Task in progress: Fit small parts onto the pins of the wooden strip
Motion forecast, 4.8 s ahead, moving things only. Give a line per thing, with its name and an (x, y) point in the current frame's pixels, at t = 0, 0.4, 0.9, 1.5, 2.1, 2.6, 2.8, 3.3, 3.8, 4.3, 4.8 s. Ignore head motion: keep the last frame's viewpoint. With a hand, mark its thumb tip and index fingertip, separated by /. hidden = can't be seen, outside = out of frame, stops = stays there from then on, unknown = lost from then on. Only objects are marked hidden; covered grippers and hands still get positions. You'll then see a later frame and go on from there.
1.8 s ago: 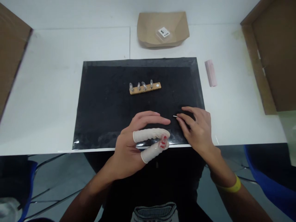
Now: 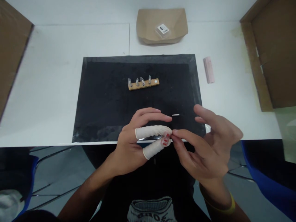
red patterned nail tip on a peg: (166, 139) (166, 139) (163, 137) (161, 137) (161, 137) (160, 138) (160, 139) (158, 141) (159, 139) (161, 81) (162, 80)
left hand: (169, 140)/(174, 136) (169, 141)/(173, 137) (167, 138)/(172, 134) (164, 136)/(170, 133) (163, 137)/(170, 134) (162, 136)/(169, 134) (161, 137)/(167, 135) (159, 138)/(166, 138) (160, 135)/(165, 132) (158, 81)/(160, 81) (159, 78)/(158, 82)
right hand: (175, 132)/(174, 131) (175, 130)/(176, 132) (180, 130)/(179, 127) (191, 129)/(184, 124) (193, 130)/(186, 125) (239, 132)/(197, 114) (246, 133)/(198, 116) (241, 138)/(200, 119) (186, 149)/(182, 123) (174, 137)/(171, 127) (174, 133)/(172, 127)

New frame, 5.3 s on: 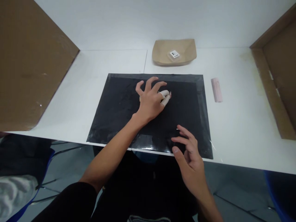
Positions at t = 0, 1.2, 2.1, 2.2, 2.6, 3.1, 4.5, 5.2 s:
red patterned nail tip on a peg: (170, 94) (124, 90) (145, 94) (153, 97) (166, 108) (168, 109) (149, 121) (164, 108)
wooden strip with pins: (153, 98) (153, 98) (153, 102) (153, 105) stops
left hand: (169, 93)/(167, 97) (129, 92)/(132, 88) (147, 96)/(148, 94) (154, 99)/(155, 98) (165, 109)/(166, 108) (166, 109)/(168, 109) (147, 120)/(150, 121) (163, 108)/(163, 108)
right hand: (174, 147)/(171, 140) (174, 128)/(173, 121) (163, 108)/(163, 84) (162, 111)/(163, 86) (168, 113)/(173, 85) (171, 111)/(179, 87) (174, 109)/(181, 89) (173, 111)/(179, 91)

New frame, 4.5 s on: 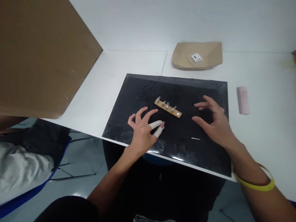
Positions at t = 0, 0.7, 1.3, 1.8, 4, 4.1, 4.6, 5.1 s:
red patterned nail tip on a peg: (163, 125) (180, 114) stops
left hand: (161, 124)/(164, 124) (179, 113)/(179, 113) (173, 119)/(180, 105) (96, 111)/(138, 88) unknown
right hand: (191, 117)/(202, 95) (190, 117)/(199, 97) (188, 118)/(196, 99) (200, 111)/(211, 93) (192, 123)/(195, 104) (192, 123)/(195, 104) (205, 129)/(199, 116) (206, 116)/(193, 114)

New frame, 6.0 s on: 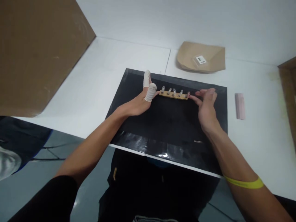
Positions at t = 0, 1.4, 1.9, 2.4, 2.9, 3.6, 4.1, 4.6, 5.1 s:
pink nail buffer: (240, 106) (240, 106) (240, 106) (237, 104) (271, 107) (201, 95) (198, 101) (201, 97) (206, 107)
left hand: (163, 82)/(162, 67) (160, 98)/(161, 88) (162, 95)/(163, 91) (159, 91)/(160, 92) (159, 93)/(161, 92) (160, 94)/(160, 96) (159, 95)/(161, 95) (159, 95)/(162, 95) (163, 91)/(165, 90)
right hand: (211, 86)/(200, 92) (204, 148)/(202, 139) (243, 105)/(229, 97) (244, 104)/(245, 106) (253, 103)/(257, 103) (187, 97)/(190, 93) (184, 104)/(186, 99) (186, 99)/(189, 94) (185, 104)/(189, 102)

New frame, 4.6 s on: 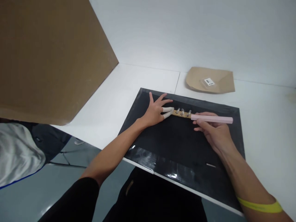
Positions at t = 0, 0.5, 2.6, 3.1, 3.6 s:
pink nail buffer: (212, 118) (216, 131) hidden hidden hidden
clear nail tip on a peg: (173, 110) (173, 109) (194, 147) stops
left hand: (169, 112)/(172, 113) (173, 110)/(175, 109) (191, 147)/(196, 148) stops
right hand: (196, 120)/(199, 114) (195, 125)/(199, 123) unknown

